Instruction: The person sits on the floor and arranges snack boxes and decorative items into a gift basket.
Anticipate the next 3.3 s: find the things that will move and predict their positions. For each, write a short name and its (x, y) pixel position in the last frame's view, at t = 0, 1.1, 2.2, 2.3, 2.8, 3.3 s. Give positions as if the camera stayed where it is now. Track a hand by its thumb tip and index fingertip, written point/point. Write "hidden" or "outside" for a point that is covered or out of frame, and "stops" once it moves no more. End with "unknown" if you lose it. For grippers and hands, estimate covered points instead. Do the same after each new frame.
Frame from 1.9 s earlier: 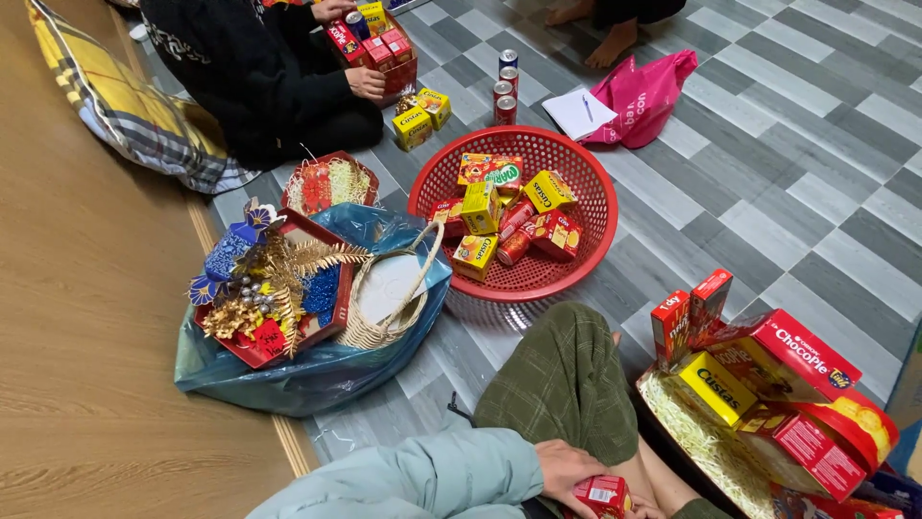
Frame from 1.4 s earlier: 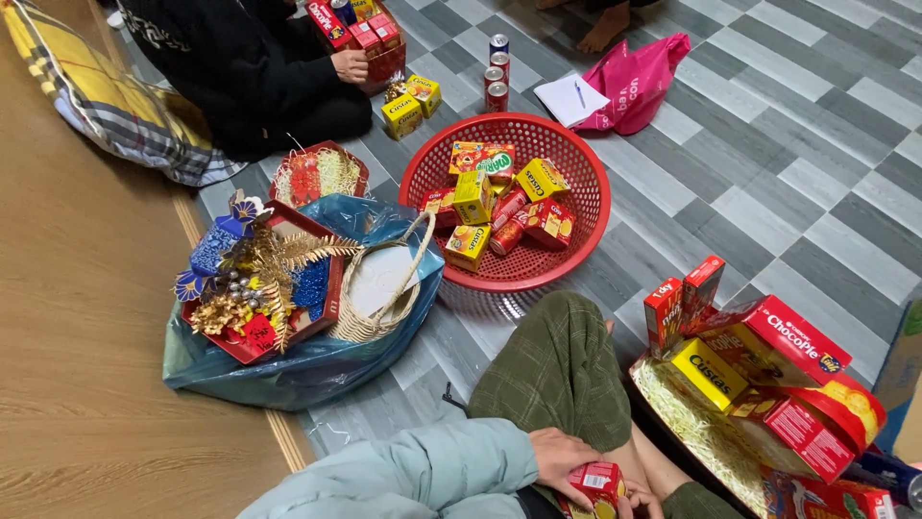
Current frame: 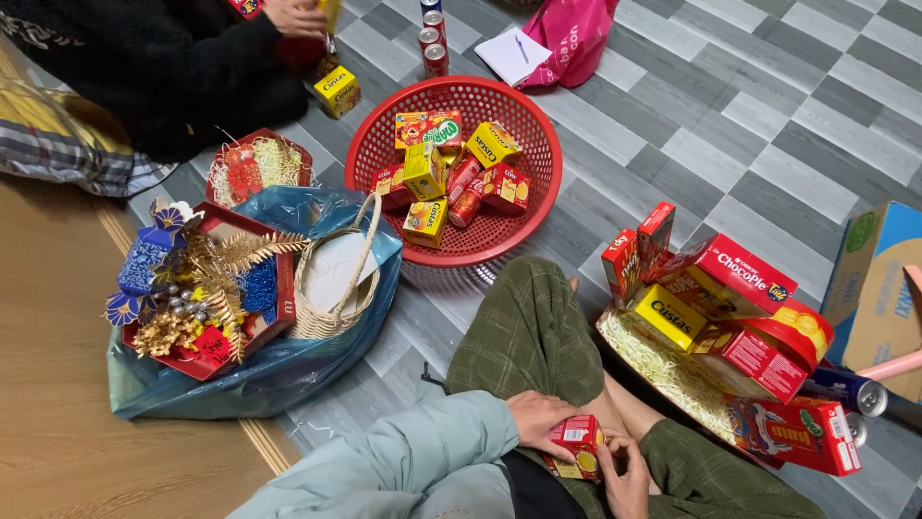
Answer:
small red Cosy Marie biscuit box: (575, 445) (586, 445) (578, 441) (582, 441) (595, 401) (615, 374)
left hand: (567, 461)/(575, 413) (572, 465)/(586, 417) (571, 456)/(578, 410) (572, 456)/(580, 411) (577, 423)/(588, 378) (591, 383)/(612, 339)
right hand: (599, 450)/(609, 456) (613, 446)/(622, 453) (602, 441)/(605, 443) (604, 440)/(611, 453) (595, 414)/(620, 402) (599, 393)/(639, 366)

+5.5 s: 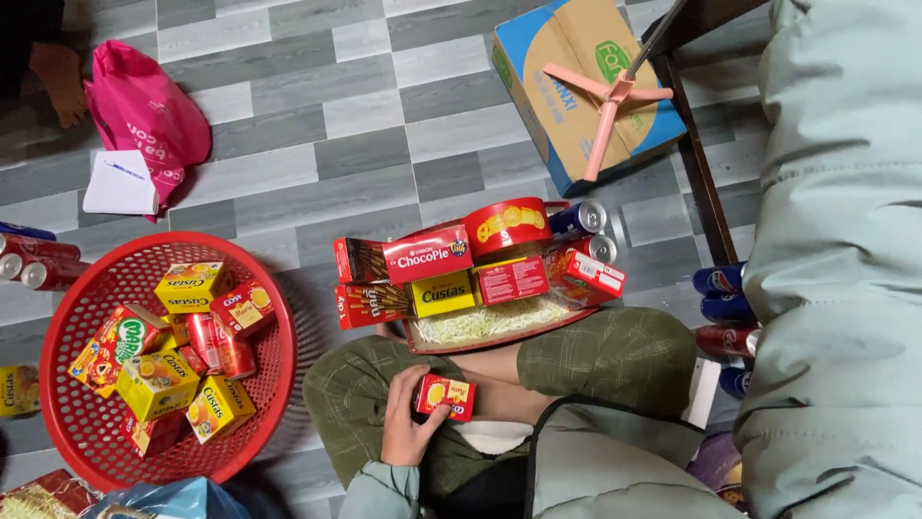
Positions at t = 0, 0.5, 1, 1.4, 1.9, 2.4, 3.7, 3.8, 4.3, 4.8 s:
left hand: (448, 407)/(428, 369) (448, 408)/(428, 370) (447, 407)/(429, 374) (441, 415)/(426, 382) (430, 407)/(424, 379) (424, 370)/(428, 359) (435, 370)/(436, 359) stops

